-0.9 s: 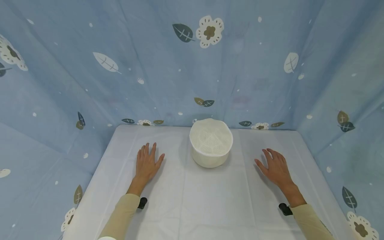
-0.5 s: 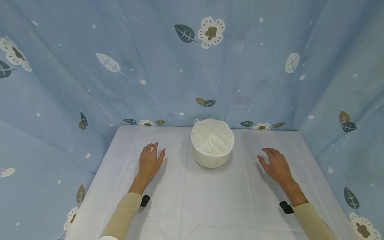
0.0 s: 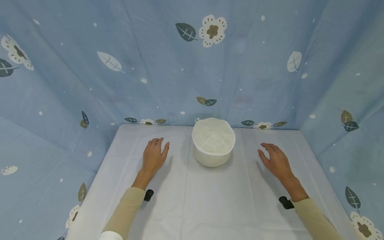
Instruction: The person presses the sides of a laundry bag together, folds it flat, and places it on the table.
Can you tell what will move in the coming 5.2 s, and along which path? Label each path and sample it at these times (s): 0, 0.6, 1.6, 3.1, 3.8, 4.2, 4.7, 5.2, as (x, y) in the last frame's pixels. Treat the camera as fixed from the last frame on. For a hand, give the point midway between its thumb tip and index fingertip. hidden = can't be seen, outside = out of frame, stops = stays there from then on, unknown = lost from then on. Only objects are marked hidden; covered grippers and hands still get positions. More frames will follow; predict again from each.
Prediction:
white mesh laundry bag: (214, 142) (214, 142) (214, 142) (215, 143) (217, 150) (217, 156) (218, 163) (220, 167)
left hand: (164, 142) (171, 136) (186, 132) (195, 137) (195, 143) (195, 148) (196, 156) (196, 161)
right hand: (261, 150) (255, 144) (238, 135) (234, 137) (236, 143) (238, 149) (240, 157) (241, 162)

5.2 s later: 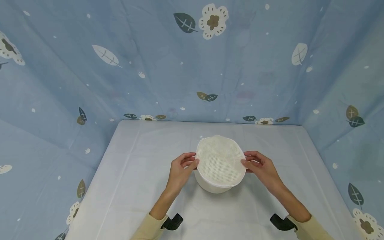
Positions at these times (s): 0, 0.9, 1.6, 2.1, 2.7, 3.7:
white mesh laundry bag: (220, 164) (218, 166) (217, 168) (216, 170) stops
left hand: (196, 159) (196, 161) (196, 164) (195, 167) (195, 169) (204, 174)
right hand: (242, 159) (239, 161) (236, 165) (235, 167) (233, 169) (226, 175)

